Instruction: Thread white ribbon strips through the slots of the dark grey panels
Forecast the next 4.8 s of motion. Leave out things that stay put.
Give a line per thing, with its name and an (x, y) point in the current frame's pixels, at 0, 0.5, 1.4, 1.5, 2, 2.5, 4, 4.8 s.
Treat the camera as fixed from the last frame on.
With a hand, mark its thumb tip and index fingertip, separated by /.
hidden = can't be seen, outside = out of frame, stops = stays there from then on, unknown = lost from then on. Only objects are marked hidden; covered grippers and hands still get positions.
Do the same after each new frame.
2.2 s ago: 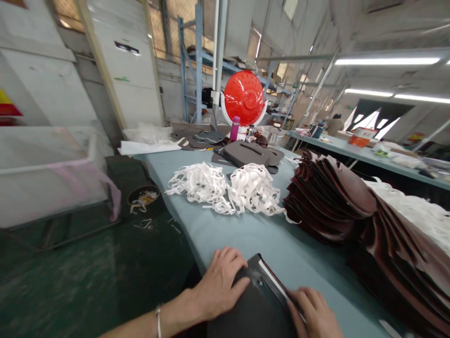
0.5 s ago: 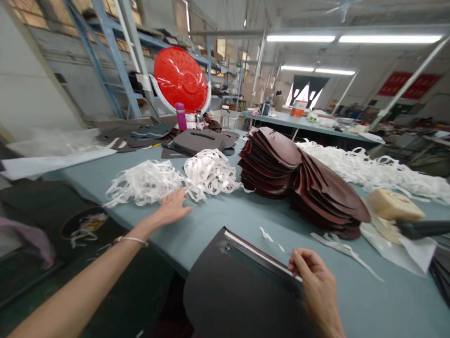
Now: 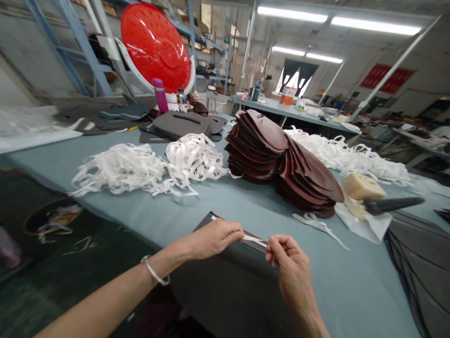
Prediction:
dark grey slotted panel: (229, 277) (229, 277) (229, 277) (229, 277) (229, 277) (229, 277) (233, 270) (241, 275)
white ribbon strip: (252, 241) (244, 253) (242, 256) (241, 255) (241, 250) (242, 249) (237, 246) (247, 251)
left hand: (244, 235)/(243, 246) (220, 239)/(221, 240) (213, 238)/(210, 241) (212, 236)/(211, 240) (210, 233)/(210, 238) (213, 232)/(211, 235) (207, 255)/(230, 243) (210, 247)/(221, 238)
right hand: (271, 237)/(270, 246) (278, 264)/(278, 271) (270, 272)/(269, 268) (271, 270)/(269, 272) (271, 264)/(272, 275) (273, 264)/(273, 274) (260, 270)/(253, 257) (286, 278)/(278, 266)

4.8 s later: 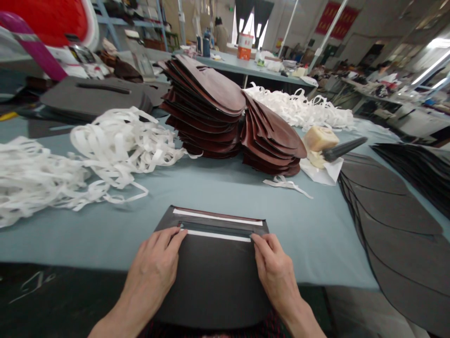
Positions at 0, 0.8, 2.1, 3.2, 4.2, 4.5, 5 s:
dark grey slotted panel: (213, 265) (214, 265) (199, 250) (198, 253) (204, 259) (197, 254) (198, 251)
white ribbon strip: (218, 236) (219, 236) (194, 225) (193, 228) (207, 234) (203, 231) (205, 231)
left hand: (174, 247)/(186, 232) (178, 249)/(188, 233) (167, 222)/(164, 210) (168, 228)/(181, 217) (169, 226)/(183, 217) (174, 225)/(188, 217) (179, 227)/(191, 217)
right hand: (261, 247)/(252, 238) (261, 245)/(255, 242) (212, 232)/(216, 237) (208, 233)/(199, 233) (238, 259)/(230, 250) (229, 256)/(222, 248) (232, 257)/(223, 246)

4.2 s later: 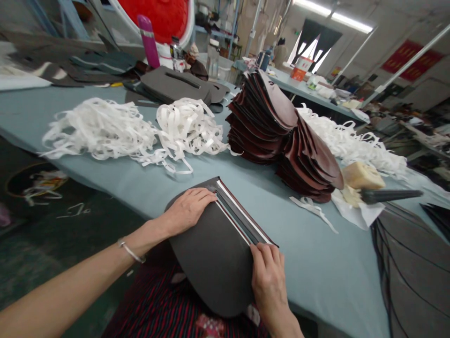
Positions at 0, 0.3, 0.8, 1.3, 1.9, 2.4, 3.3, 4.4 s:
dark grey slotted panel: (220, 244) (218, 236) (219, 232) (220, 236) (221, 236) (222, 237) (224, 243) (237, 211)
left hand: (205, 203)/(217, 200) (209, 203)/(221, 202) (213, 207)/(223, 202) (227, 228)/(233, 215) (231, 237)/(242, 230) (231, 243)/(245, 239) (220, 222)/(226, 211) (196, 207)/(204, 203)
right hand: (255, 256)/(248, 245) (248, 249)/(242, 240) (248, 251)/(242, 238) (259, 252)/(254, 246) (261, 253)/(253, 249) (258, 260)/(250, 256) (261, 260)/(254, 255) (238, 248)/(238, 235)

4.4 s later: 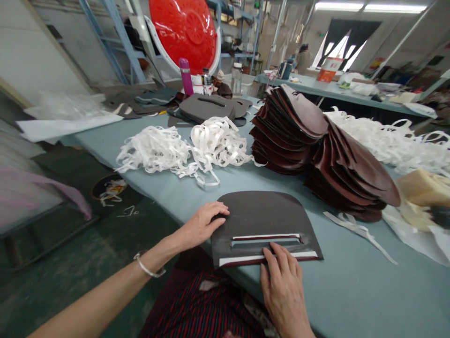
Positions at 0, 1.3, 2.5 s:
white ribbon strip: (265, 237) (243, 222) (243, 222)
white ribbon strip: hidden (228, 192) (265, 262)
left hand: (224, 218)/(230, 214) (207, 176)/(213, 173) (257, 258)/(254, 263)
right hand: (265, 265)/(265, 251) (242, 200)/(241, 206) (281, 269)/(278, 278)

